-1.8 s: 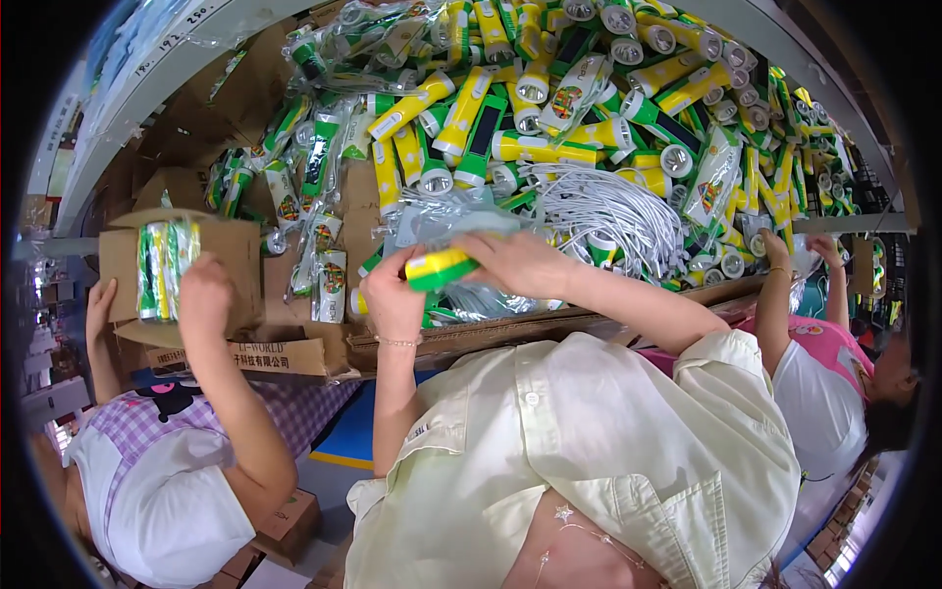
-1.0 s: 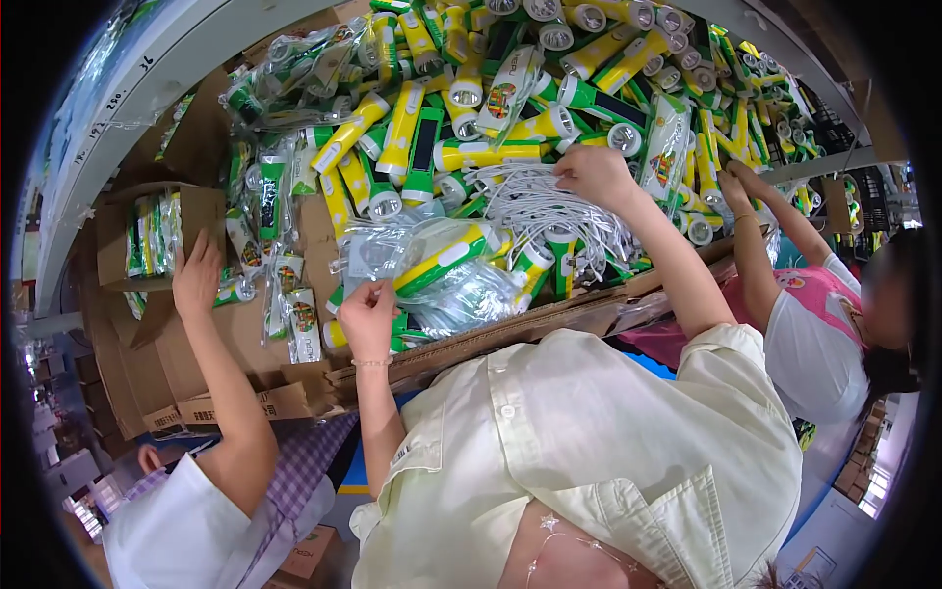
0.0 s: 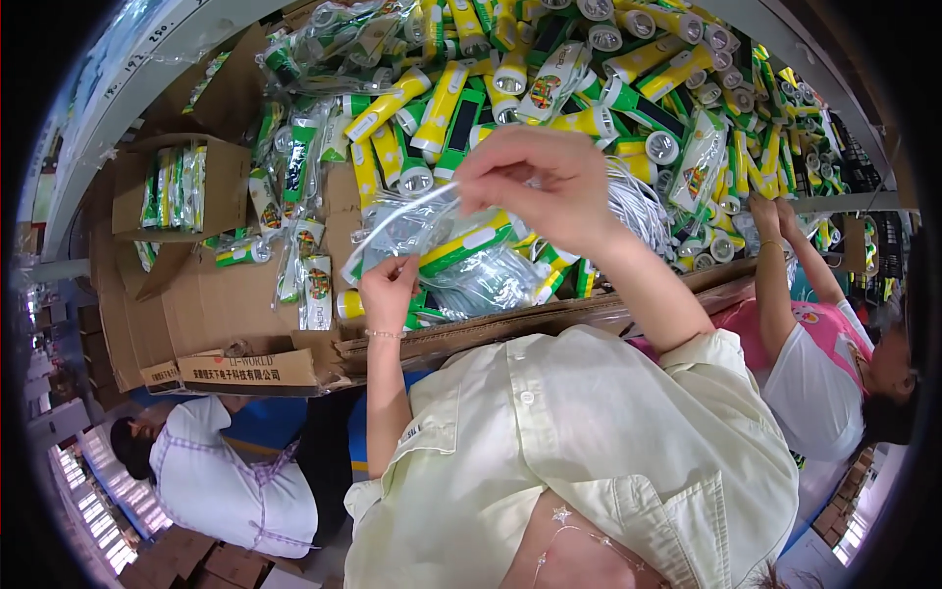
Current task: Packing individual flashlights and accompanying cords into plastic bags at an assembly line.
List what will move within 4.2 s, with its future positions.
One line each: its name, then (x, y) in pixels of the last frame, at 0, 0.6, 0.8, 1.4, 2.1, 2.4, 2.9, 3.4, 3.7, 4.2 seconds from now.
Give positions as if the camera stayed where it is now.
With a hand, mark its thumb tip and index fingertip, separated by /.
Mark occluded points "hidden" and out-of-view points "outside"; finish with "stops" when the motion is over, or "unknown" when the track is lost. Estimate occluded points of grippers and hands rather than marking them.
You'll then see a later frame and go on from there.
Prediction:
yellow and green flashlight: (468, 243) (458, 251) (428, 243) (335, 220) (242, 201) (274, 201) (271, 250) (271, 250) hidden hidden
clear plastic bag: (459, 236) (453, 244) (447, 243) (431, 249) (237, 200) (273, 197) (271, 247) (271, 247) hidden hidden
clear plastic bag: hidden hidden hidden hidden hidden hidden (449, 219) (482, 268) (493, 276) (487, 284)
short white cord: (400, 218) (452, 232) hidden hidden hidden hidden hidden hidden hidden hidden
left hand: (414, 257)/(416, 265) (419, 266)/(422, 259) (414, 268)/(417, 259) (418, 260)/(417, 257) (186, 213)/(186, 216) (248, 180)/(216, 182) (436, 236)/(435, 224) (446, 236)/(448, 238) (484, 256)/(483, 245) (481, 257)/(477, 253)
right hand: (473, 189)/(463, 180) (491, 229)/(488, 225) (442, 247)/(438, 246) (416, 266)/(417, 249) (471, 199)/(473, 184) (446, 227)/(446, 210) (469, 214)/(469, 210) (517, 240)/(517, 237) (517, 234)/(514, 228) (501, 254)/(501, 249)

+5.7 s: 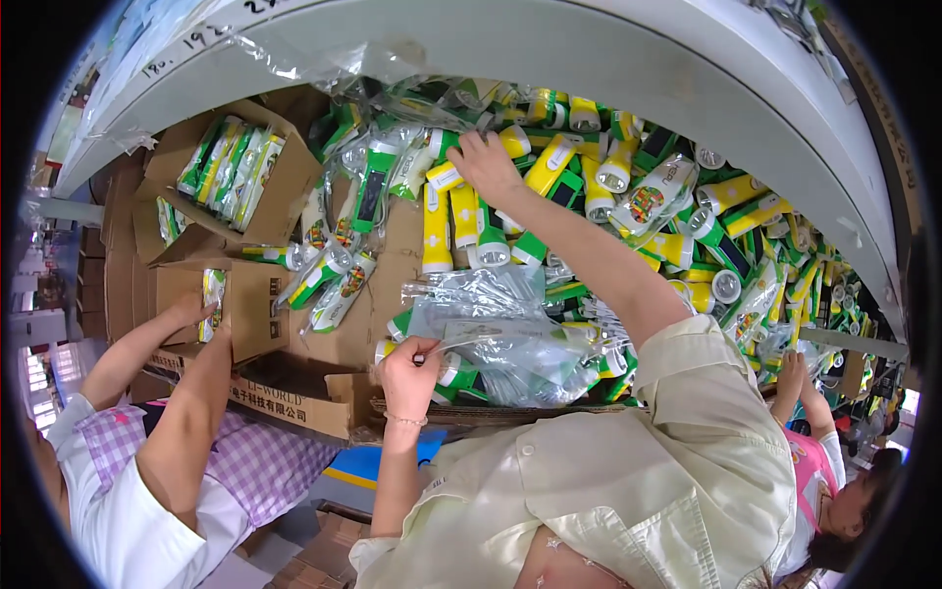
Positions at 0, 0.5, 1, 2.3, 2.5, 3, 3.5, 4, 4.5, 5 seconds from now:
yellow and green flashlight: (474, 159) (591, 332) (557, 346) (538, 337) (540, 335) (510, 344) (523, 341) (540, 331) (320, 267) (355, 348)
clear plastic bag: (515, 353) (531, 358) (561, 353) (539, 335) (542, 333) (513, 345) (519, 333) (527, 334) (320, 263) (350, 347)
short white cord: hidden hidden hidden (693, 289) (689, 325) (447, 322) (498, 300) hidden hidden hidden
left hand: (436, 343)/(432, 344) (469, 330)/(464, 333) (481, 337)/(484, 325) (475, 326)/(471, 327) (475, 324)/(473, 326) (470, 321)/(472, 327) (475, 330)/(479, 322) (450, 329)/(447, 333) (250, 274)/(250, 280) (507, 314)/(515, 298)
right hand: (470, 167)/(462, 152) (570, 338)/(558, 289) (538, 340)/(523, 318) (703, 292)/(704, 288) (706, 314)/(704, 307) (513, 339)/(506, 331) (545, 293)/(543, 293) (482, 323)/(483, 317) (517, 301)/(526, 284) (528, 321)/(530, 297)

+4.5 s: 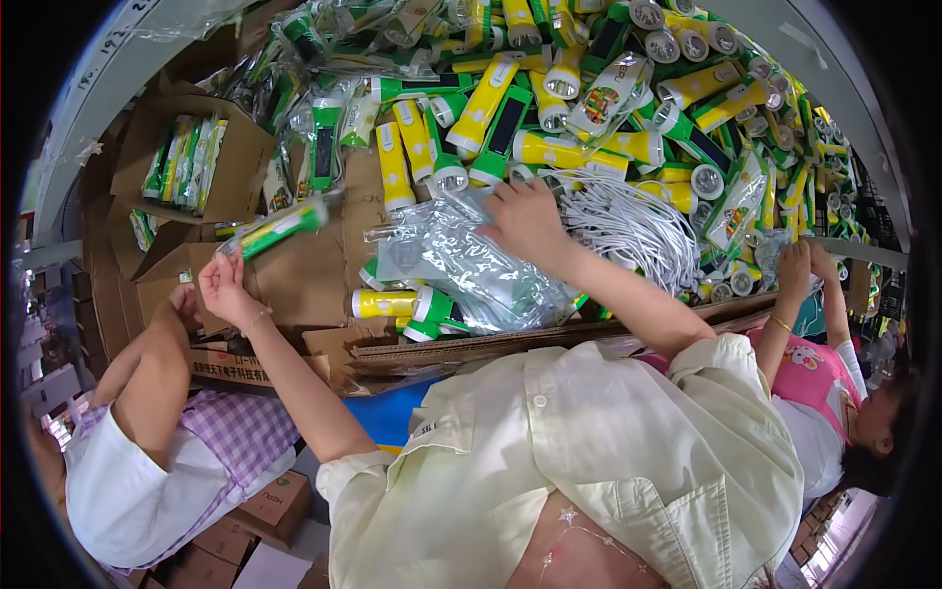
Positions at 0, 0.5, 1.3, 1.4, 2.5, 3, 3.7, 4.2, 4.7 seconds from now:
yellow and green flashlight: (280, 228) (310, 292) (310, 292) (310, 292) hidden hidden hidden hidden hidden
yellow and green flashlight: (502, 133) (502, 133) (502, 133) (502, 133) hidden (520, 271) (505, 267) (514, 260) (494, 268)
clear plastic bag: (280, 225) (308, 293) (308, 293) (308, 293) hidden hidden hidden hidden hidden
clear plastic bag: hidden (490, 244) (526, 305) (527, 307) (506, 275) (498, 236) (507, 263) (510, 250) (490, 259)
short white cord: hidden hidden hidden hidden hidden hidden hidden (621, 159) (480, 241)
left hand: (220, 255)/(222, 260) (477, 241)/(481, 222) (477, 278)/(467, 272) (475, 281)/(465, 276) (435, 272)/(425, 282) (450, 256)/(443, 269) (451, 267)/(445, 260) stops
right hand: (486, 226)/(492, 207) (502, 245)/(498, 219) (554, 272)/(540, 273) (554, 275)/(539, 275) (509, 146)/(497, 145) (522, 275)/(492, 243) (519, 254)/(508, 240) (645, 170)/(642, 167) (516, 239)/(512, 241)

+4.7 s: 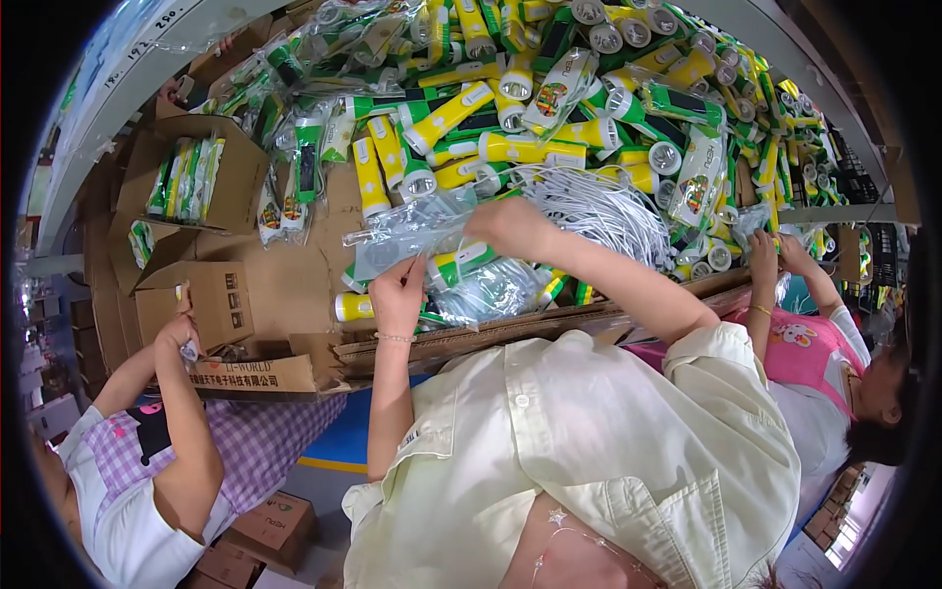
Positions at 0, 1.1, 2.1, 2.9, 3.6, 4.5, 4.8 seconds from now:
yellow and green flashlight: (464, 261) (474, 245) (258, 268) stops
yellow and green flashlight: (449, 116) (449, 116) (449, 116) (449, 116) (449, 116) (439, 127) (437, 98)
clear plastic bag: (461, 253) (459, 252) (258, 269) stops
clear plastic bag: hidden hidden (432, 242) (478, 282) (470, 275) (453, 268) (444, 244)
left hand: (422, 258)/(424, 262) (408, 269)/(409, 269) (346, 239)/(337, 214) (467, 254)/(463, 248) (446, 275)/(437, 272) (385, 269)/(376, 282) (393, 262)/(386, 270)
right hand: (483, 232)/(479, 234) (423, 261)/(426, 251) (416, 233)/(416, 227) (484, 248)/(482, 246) (519, 263)/(499, 264) (463, 127)/(450, 104) (447, 143)/(449, 110)

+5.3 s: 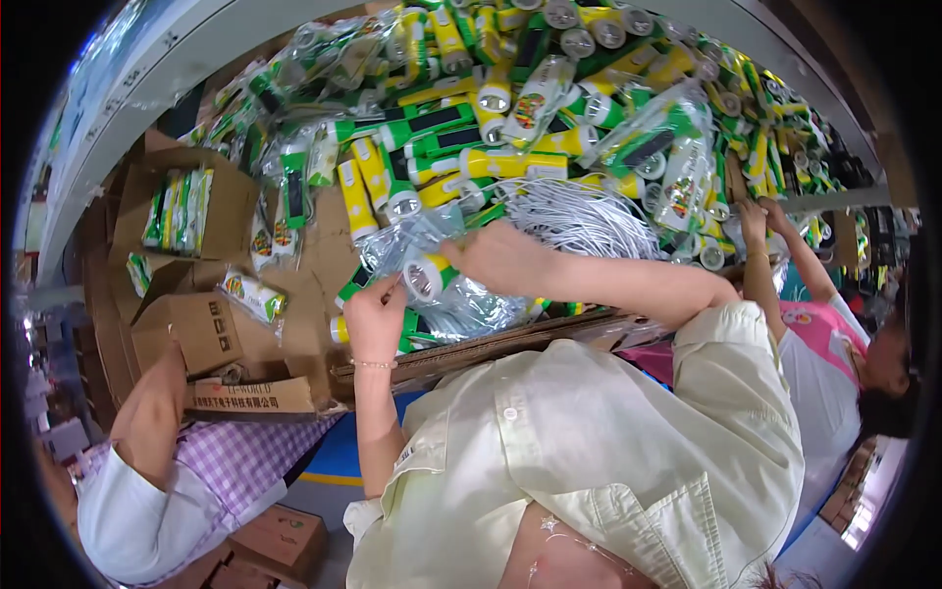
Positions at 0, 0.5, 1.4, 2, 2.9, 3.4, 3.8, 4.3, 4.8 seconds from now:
yellow and green flashlight: (449, 262) (474, 264) (448, 273) (477, 251) (283, 243) (271, 296) stops
clear plastic bag: (456, 272) (469, 257) (445, 265) (464, 261) (280, 240) (271, 294) stops
clear plastic bag: hidden hidden hidden hidden hidden (443, 282) (455, 306) (451, 302) (448, 298)
short white cord: hidden (503, 190) (441, 256) hidden hidden hidden hidden hidden hidden
left hand: (403, 283)/(399, 276) (417, 292)/(412, 281) (412, 281)/(410, 288) (411, 288)/(416, 282) (219, 265)/(205, 273) (439, 278)/(435, 264) (442, 290)/(436, 285) (424, 302)/(418, 297) (380, 307)/(372, 311)
right hand: (478, 270)/(449, 249) (521, 189)/(524, 189) (465, 254)/(461, 253) (416, 283)/(420, 274) (446, 267)/(450, 251) (446, 269)/(444, 262) (466, 281)/(461, 278) (490, 292)/(469, 290) (406, 177)/(437, 172)

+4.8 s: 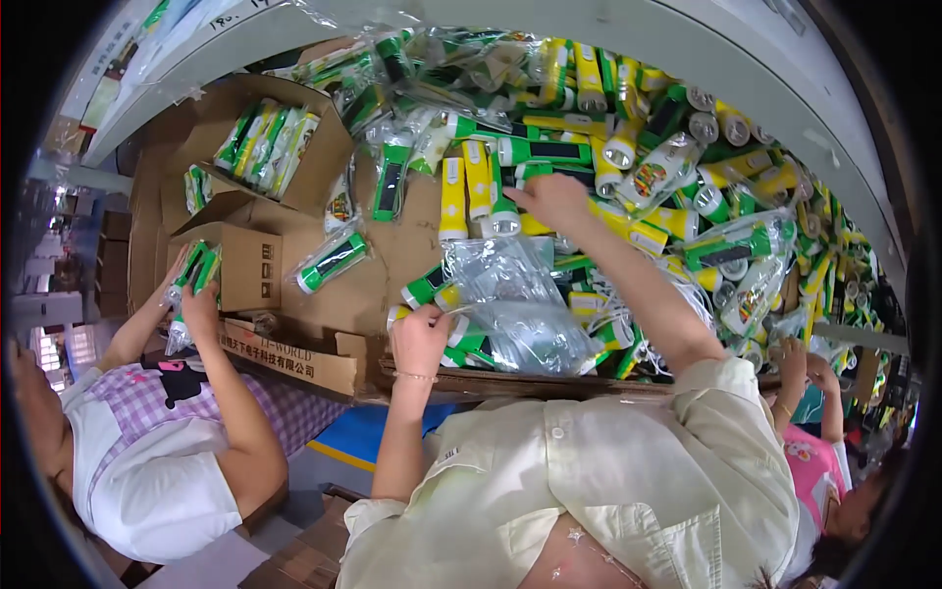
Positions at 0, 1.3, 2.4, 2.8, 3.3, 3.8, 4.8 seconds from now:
yellow and green flashlight: hidden (533, 301) (526, 290) (499, 297) (509, 286) (521, 282) (529, 281)
clear plastic bag: (515, 327) (531, 321) (524, 282) (500, 293) (507, 277) (519, 278) (511, 288)
short white cord: hidden hidden (638, 268) (448, 319) (504, 261) (509, 259) hidden
left hand: (447, 314)/(437, 315) (513, 301)/(515, 300) (478, 295)/(474, 300) (475, 292)/(474, 300) (473, 293)/(470, 293) (473, 295)/(470, 296) (460, 298)/(463, 290)
right hand: (509, 195)/(537, 200) (553, 307)/(540, 291) (652, 267)/(652, 262) (510, 303)/(504, 293) (548, 273)/(542, 265) (582, 315)/(559, 313) (467, 305)/(469, 292)

